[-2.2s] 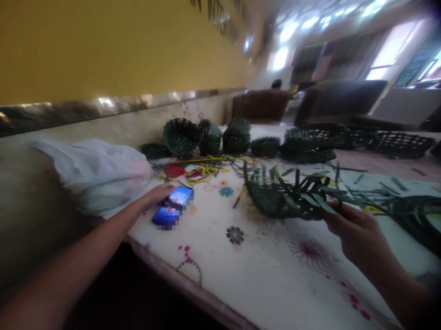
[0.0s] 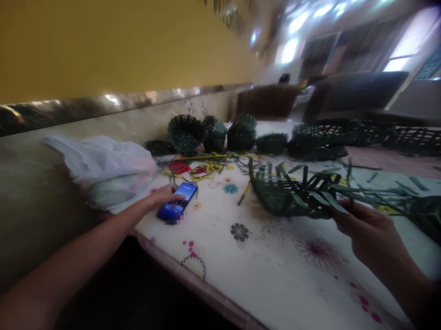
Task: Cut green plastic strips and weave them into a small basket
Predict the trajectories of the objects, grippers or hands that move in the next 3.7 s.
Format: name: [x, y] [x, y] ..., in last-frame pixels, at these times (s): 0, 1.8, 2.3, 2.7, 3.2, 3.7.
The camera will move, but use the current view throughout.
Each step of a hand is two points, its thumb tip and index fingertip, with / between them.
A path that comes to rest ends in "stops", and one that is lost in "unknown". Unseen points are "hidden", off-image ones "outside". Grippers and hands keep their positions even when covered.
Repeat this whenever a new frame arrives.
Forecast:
partly woven green basket: [291, 192] [302, 189] [286, 192] [286, 190] [281, 188] [275, 186]
right hand: [325, 206]/[329, 207] [327, 204]/[328, 214] [310, 211]/[308, 216] [313, 207]/[309, 216] [312, 211]/[309, 212] [311, 218]/[309, 217]

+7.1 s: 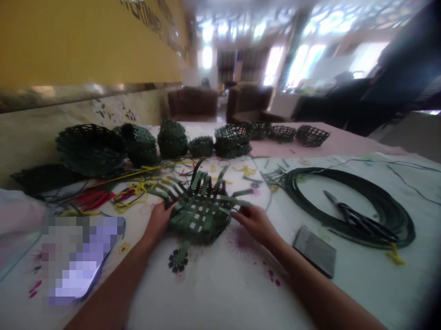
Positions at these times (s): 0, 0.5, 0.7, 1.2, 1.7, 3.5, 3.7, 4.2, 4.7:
partly woven green basket: [200, 213] [198, 217] [192, 207] [181, 189] [181, 189] [194, 210] [196, 215] [211, 202] [214, 200]
right hand: [231, 212]/[237, 219] [227, 217]/[228, 218] [228, 212]/[230, 199] [232, 209]/[226, 208] [231, 210]/[226, 210] [231, 206]/[227, 201] [229, 208]/[226, 205] [238, 203]/[243, 215] [239, 204]/[245, 215]

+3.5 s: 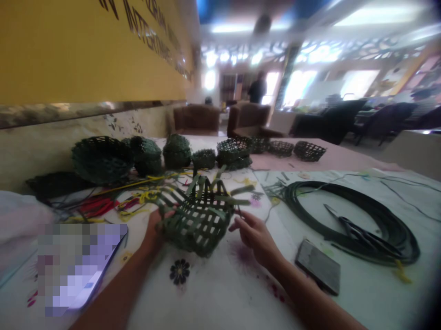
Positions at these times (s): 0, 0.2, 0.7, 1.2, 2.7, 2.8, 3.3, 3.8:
partly woven green basket: [197, 220] [199, 225] [214, 212] [217, 210] [211, 201] [212, 201] [215, 202] [213, 205]
short green plastic strip: [240, 213] [239, 215] hidden hidden [258, 203] [257, 200] [255, 199] hidden
left hand: [177, 208]/[177, 206] [181, 210]/[181, 209] [184, 206]/[187, 200] [186, 210]/[182, 195] [189, 217]/[188, 209] [189, 218]/[189, 208] [190, 218]/[191, 200] [193, 217]/[191, 202]
right hand: [233, 216]/[230, 212] [232, 218]/[228, 215] [241, 213]/[246, 225] [242, 214]/[247, 226] [251, 204]/[249, 209] [254, 201]/[252, 207] [251, 205]/[249, 201] [245, 210]/[247, 202]

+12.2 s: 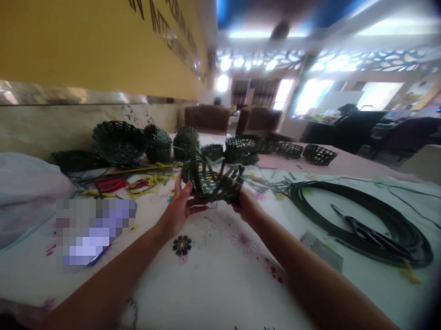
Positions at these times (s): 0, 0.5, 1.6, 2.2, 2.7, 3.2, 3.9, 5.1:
partly woven green basket: [214, 181] [214, 182] [208, 182] [205, 179] [213, 185] [207, 188] [206, 186] [208, 193]

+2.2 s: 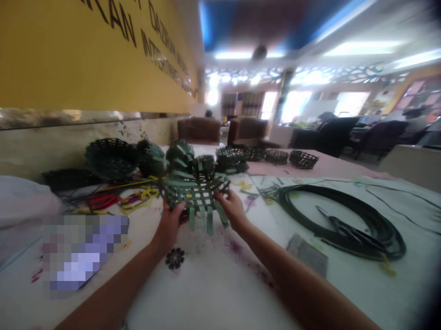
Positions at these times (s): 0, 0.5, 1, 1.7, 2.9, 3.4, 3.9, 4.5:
partly woven green basket: [195, 191] [203, 195] [199, 199] [197, 197] [199, 204] [197, 207] [195, 209] [199, 209]
left hand: [188, 202]/[181, 195] [189, 203]/[181, 191] [173, 197]/[170, 196] [163, 198]/[167, 196] [189, 212]/[189, 197] [171, 197]/[171, 192] [168, 201]/[168, 196] [194, 209]/[195, 211]
right hand: [215, 191]/[218, 194] [234, 191]/[229, 195] [233, 189]/[232, 191] [232, 191]/[232, 191] [228, 197]/[225, 197] [230, 198]/[228, 197] [229, 198]/[230, 199] [230, 204]/[226, 202]

